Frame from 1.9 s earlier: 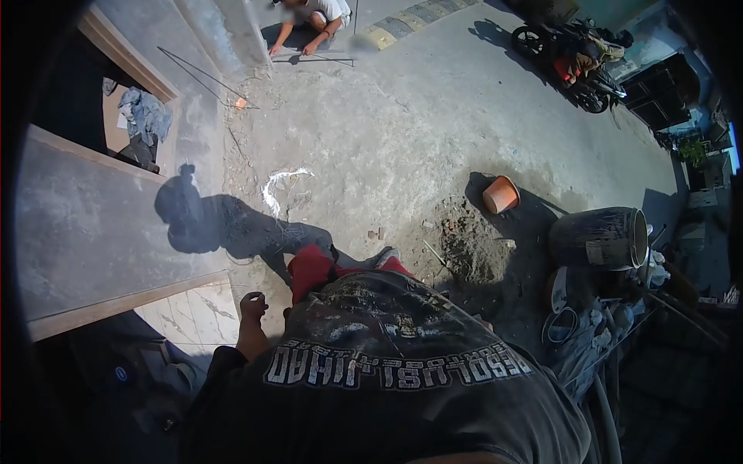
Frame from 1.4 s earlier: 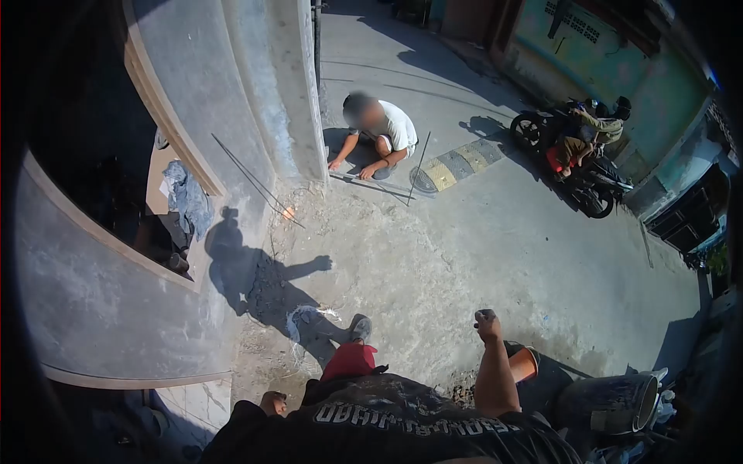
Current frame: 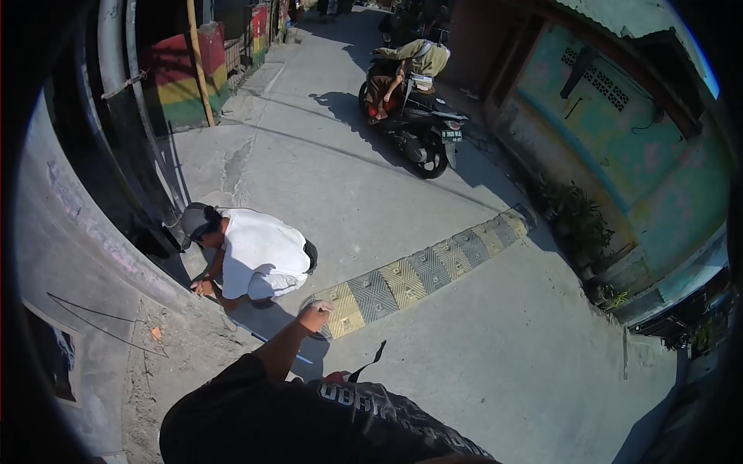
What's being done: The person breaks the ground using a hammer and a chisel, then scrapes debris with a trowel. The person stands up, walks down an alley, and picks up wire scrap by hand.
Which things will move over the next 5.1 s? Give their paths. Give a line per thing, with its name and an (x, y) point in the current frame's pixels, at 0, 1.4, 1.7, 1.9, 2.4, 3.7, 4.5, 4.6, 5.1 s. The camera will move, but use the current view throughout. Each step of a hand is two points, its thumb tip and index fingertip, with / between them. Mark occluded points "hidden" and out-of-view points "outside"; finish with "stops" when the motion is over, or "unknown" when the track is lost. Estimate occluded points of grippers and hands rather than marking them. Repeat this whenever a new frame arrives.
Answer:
left hand: (322, 319)/(324, 314) (274, 167)/(274, 168) (274, 189)/(277, 191) (292, 180)/(293, 183) (201, 162)/(200, 163) (137, 170)/(138, 172) (120, 156)/(120, 157) (117, 158)/(118, 160) (74, 148)/(74, 149)
right hand: (445, 434)/(443, 436) (392, 150)/(397, 156) (329, 96)/(334, 99) (266, 68)/(268, 69) (250, 111)/(253, 113) (170, 110)/(173, 112) (106, 106)/(106, 107) (99, 106)/(100, 108) (127, 116)/(129, 117)

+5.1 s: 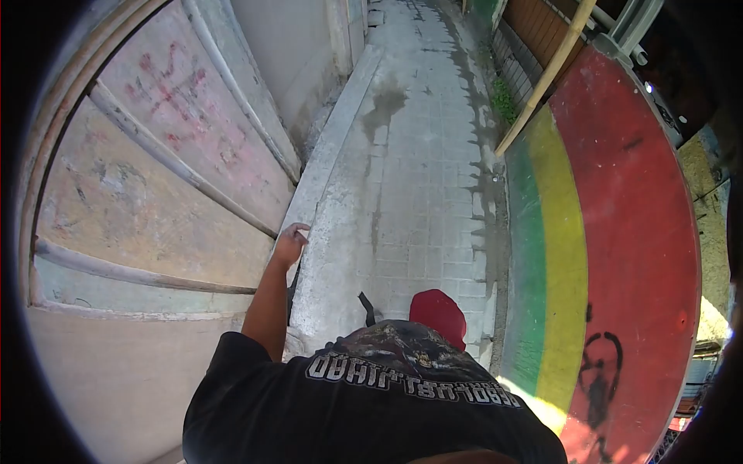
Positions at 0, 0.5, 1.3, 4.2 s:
left hand: (299, 243)/(307, 233) (404, 286)/(400, 282) (353, 57)/(351, 59) outside
right hand: (493, 375)/(492, 379) (547, 157)/(551, 161) (511, 94)/(512, 101) outside

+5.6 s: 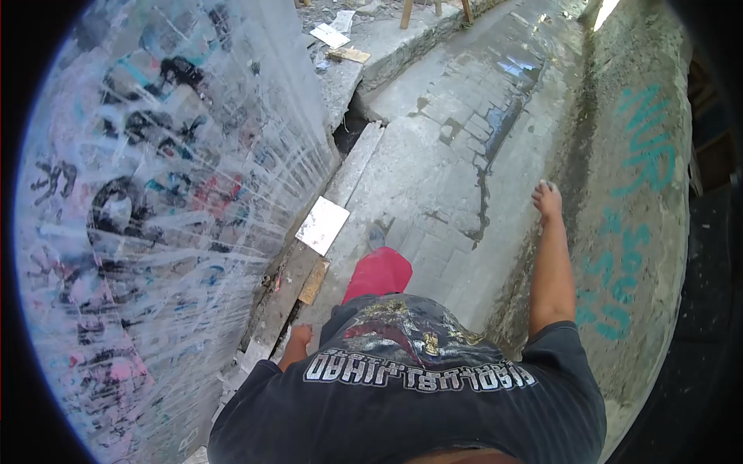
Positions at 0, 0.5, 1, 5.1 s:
left hand: (310, 329)/(310, 330) (292, 53)/(293, 48) outside outside
right hand: (537, 185)/(537, 186) (479, 227)/(476, 229) (446, 138)/(449, 143) (353, 55)/(355, 51)

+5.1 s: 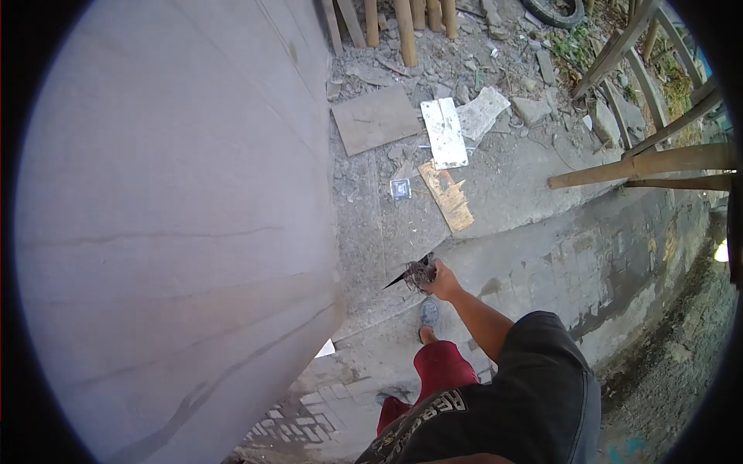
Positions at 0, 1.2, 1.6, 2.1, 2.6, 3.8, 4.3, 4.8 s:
bundle of rusty scrap wire: (419, 274) outside (336, 424) (321, 419) (343, 403) hidden hidden hidden
right hand: (419, 286)/(432, 270) outside (342, 432)/(337, 422) (322, 423)/(320, 414) (340, 399)/(336, 397) unknown

